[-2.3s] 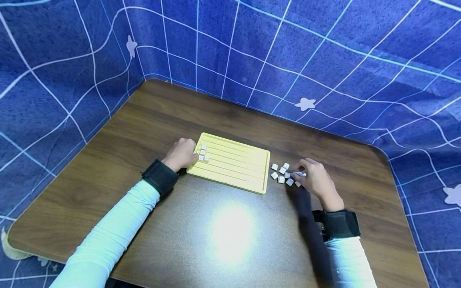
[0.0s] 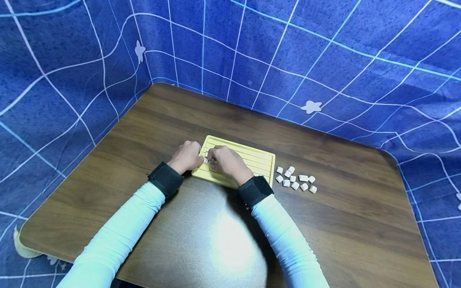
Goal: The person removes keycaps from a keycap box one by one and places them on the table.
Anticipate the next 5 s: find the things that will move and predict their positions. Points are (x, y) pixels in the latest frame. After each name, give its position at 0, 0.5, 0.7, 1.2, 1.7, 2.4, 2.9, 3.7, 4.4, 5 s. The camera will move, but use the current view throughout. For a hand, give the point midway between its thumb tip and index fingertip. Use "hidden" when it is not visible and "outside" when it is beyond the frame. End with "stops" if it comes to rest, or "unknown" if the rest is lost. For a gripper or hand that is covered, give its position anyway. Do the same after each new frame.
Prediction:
small white keycap: (210, 162) (210, 162) (210, 161) (226, 162) (254, 165) (294, 175) (316, 181) (318, 185) stops
right hand: (208, 163) (208, 162) (209, 162) (220, 161) (245, 164) (289, 174) (312, 181) (315, 185) (319, 183) (283, 165)

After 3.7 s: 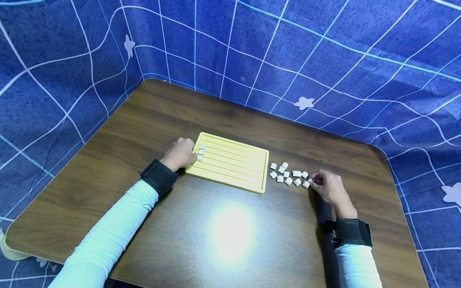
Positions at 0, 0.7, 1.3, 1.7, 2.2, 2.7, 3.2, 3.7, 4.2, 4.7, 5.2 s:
small white keycap: (202, 147) (202, 147) (202, 147) (202, 147) (202, 147) (202, 147) (202, 147) (203, 147) (210, 147) (238, 155) (267, 169)
right hand: (308, 181) (311, 179) (276, 161) (232, 156) (201, 151) (199, 147) (197, 150) (198, 151) (205, 150) (231, 158) (259, 170)

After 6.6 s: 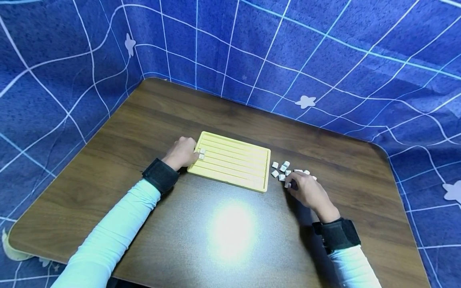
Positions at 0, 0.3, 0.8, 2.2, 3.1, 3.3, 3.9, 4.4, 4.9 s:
small white keycap: (202, 151) (202, 151) (202, 151) (202, 152) (203, 152) (204, 151) (214, 151) (257, 158) (288, 174)
right hand: (283, 186) (283, 183) (247, 168) (199, 153) (199, 155) (199, 155) (209, 154) (250, 160) (281, 176)

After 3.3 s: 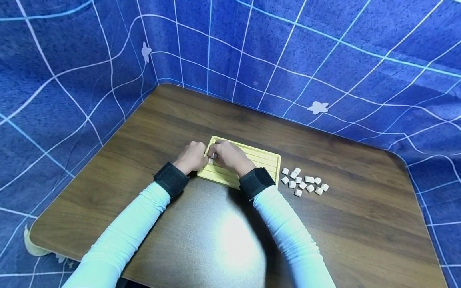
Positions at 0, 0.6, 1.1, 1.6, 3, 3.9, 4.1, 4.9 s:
small white keycap: (214, 155) (225, 155) (267, 164) (299, 180) (305, 189) (307, 192) stops
right hand: (209, 159) (219, 158) (260, 165) (291, 183) (300, 189) (237, 163) (228, 159) (206, 161)

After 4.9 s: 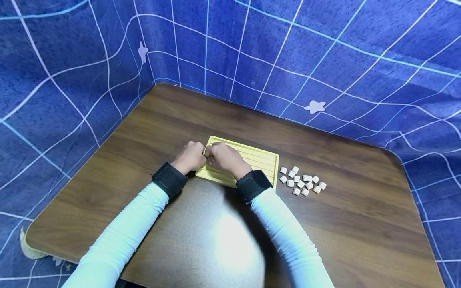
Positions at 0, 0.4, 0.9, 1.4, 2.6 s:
small white keycap: (208, 159) (208, 159) (209, 159) (232, 159) (324, 183)
right hand: (205, 161) (205, 161) (206, 162) (225, 161) (315, 183)

